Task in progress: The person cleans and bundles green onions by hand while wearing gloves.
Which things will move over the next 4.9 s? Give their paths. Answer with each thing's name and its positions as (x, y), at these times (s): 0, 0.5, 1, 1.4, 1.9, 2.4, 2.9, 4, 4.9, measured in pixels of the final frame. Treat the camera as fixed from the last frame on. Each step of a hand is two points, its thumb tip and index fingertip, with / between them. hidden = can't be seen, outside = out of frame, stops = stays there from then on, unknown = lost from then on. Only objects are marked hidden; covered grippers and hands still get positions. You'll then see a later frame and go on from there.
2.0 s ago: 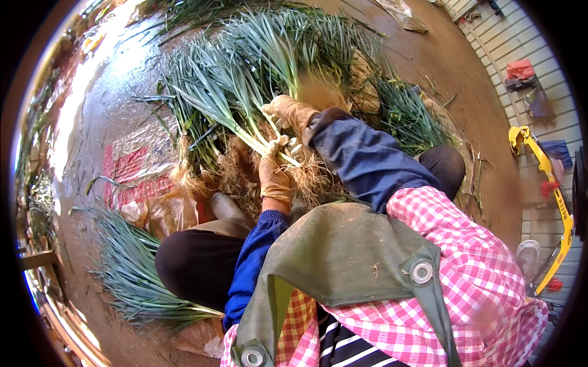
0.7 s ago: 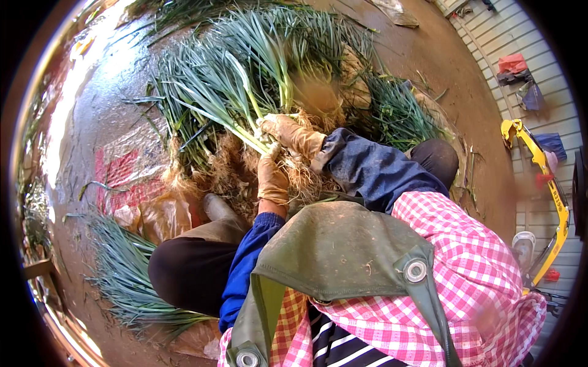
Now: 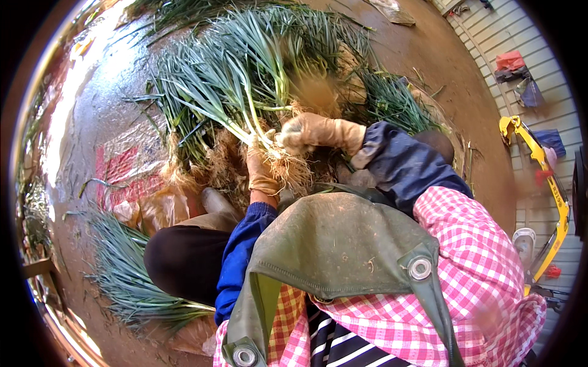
bunch of green onions: (237, 121) (236, 116) (224, 120) (226, 119) (248, 113) (237, 117) (243, 119) (198, 107) (220, 137)
left hand: (253, 133)/(272, 130) (258, 131)/(266, 129) (259, 127)/(267, 119) (252, 131)/(254, 128) (271, 137)/(275, 133) (272, 141)/(274, 139) (273, 132)/(278, 130) (184, 115)/(192, 100) (264, 155)/(272, 151)
right hand: (284, 143)/(292, 149) (248, 116)/(250, 110) (278, 59)/(275, 64) (280, 105)/(283, 104) (296, 138)/(298, 136) (257, 134)/(259, 135) (297, 110)/(292, 117) (422, 73)/(417, 71) (258, 139)/(256, 146)

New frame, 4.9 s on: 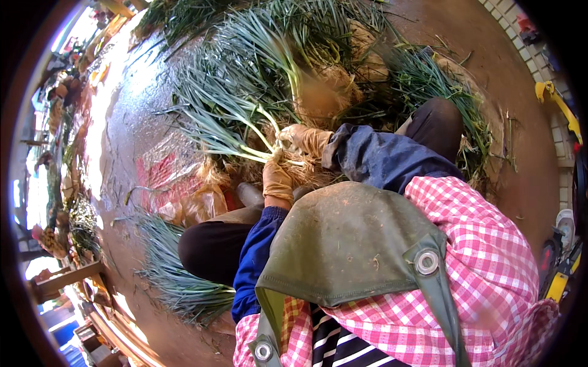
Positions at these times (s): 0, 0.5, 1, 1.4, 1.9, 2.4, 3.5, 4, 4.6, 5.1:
bunch of green onions: (241, 133) (240, 134) (244, 133) (244, 128) (244, 129) (247, 125) (226, 142) (233, 132) (259, 124) (251, 123)
left hand: (282, 144)/(289, 139) (290, 147)/(293, 143) (281, 141)/(288, 133) (278, 140)/(285, 134) (273, 137)/(284, 131) (282, 136)/(291, 134) (257, 142)/(266, 142) (265, 138)/(273, 136) (310, 137)/(312, 133) (303, 137)/(303, 138)
right hand: (276, 130)/(276, 137) (256, 99)/(261, 97) (268, 89)/(272, 88) (274, 116)/(275, 113) (304, 135)/(303, 134) (292, 145)/(295, 137) (273, 109)/(285, 75) (279, 52)/(275, 62) (289, 79)/(281, 86) (297, 109)/(297, 112)

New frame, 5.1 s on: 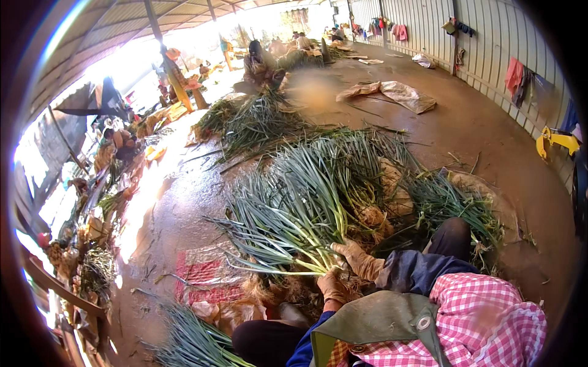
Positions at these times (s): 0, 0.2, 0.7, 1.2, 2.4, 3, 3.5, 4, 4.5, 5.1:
bunch of green onions: (296, 252) (284, 259) (291, 254) (292, 260) (299, 262) (303, 258) (292, 249) (286, 253) (298, 247) (301, 244)
small clump of green onions: (336, 209) (336, 209) (336, 209) (336, 209) (336, 209) (336, 209) (328, 208) (324, 216) (340, 210) hidden
left hand: (335, 266)/(335, 266) (325, 269)/(326, 268) (317, 263)/(321, 259) (324, 271)/(329, 269) (332, 272)/(338, 268) (335, 268)/(340, 270) (315, 261)/(317, 259) (321, 261)/(324, 258) (331, 262)/(333, 259) (328, 256)/(332, 252)
right hand: (333, 243)/(333, 246) (347, 239)/(342, 241) (449, 196)/(449, 181) (315, 258)/(317, 262) (328, 270)/(329, 271) (347, 292)/(352, 286) (326, 224)/(335, 223) (323, 238)/(326, 239) (341, 229)/(346, 232) (316, 218)/(306, 226)

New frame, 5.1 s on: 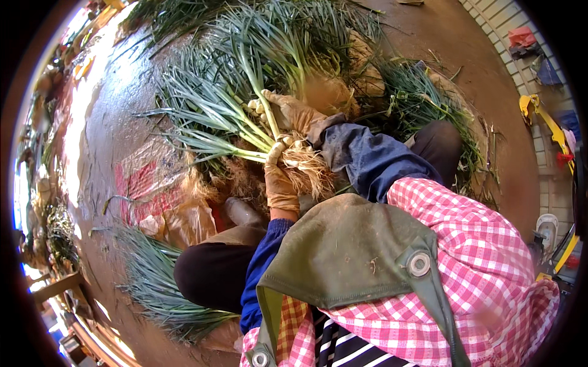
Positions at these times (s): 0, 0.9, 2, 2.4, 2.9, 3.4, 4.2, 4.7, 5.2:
bunch of green onions: (243, 128) (237, 139) (235, 137) (237, 133) (242, 137) (235, 127) (245, 130) (241, 137) (239, 135)
left hand: (281, 144)/(286, 138) (267, 151)/(271, 145) (278, 149)/(275, 146) (279, 146)/(272, 140) (276, 143)/(278, 140) (273, 147)/(275, 137) (285, 150)/(286, 145) (278, 149)/(282, 142) (280, 152)/(282, 147)
right hand: (263, 92)/(250, 103) (270, 117)/(273, 110) (261, 135)/(259, 132) (271, 143)/(271, 146) (451, 103)/(451, 92) (288, 111)/(299, 102) (274, 128)/(274, 111) (306, 145)/(303, 153) (259, 113)/(266, 113)

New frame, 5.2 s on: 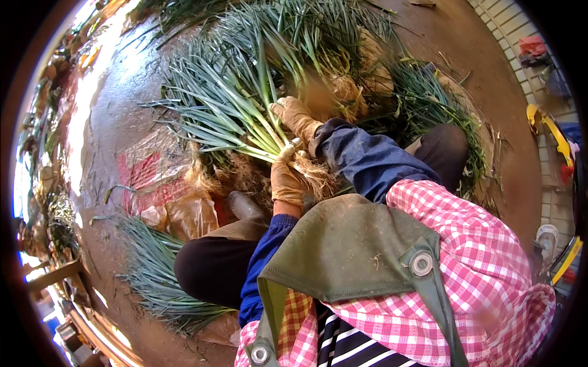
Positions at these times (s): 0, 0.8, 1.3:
left hand: (290, 147)/(293, 141) (275, 143)/(284, 140) (272, 141)/(286, 135)
right hand: (271, 105)/(278, 106) (403, 86)/(390, 91) (289, 131)/(295, 139)

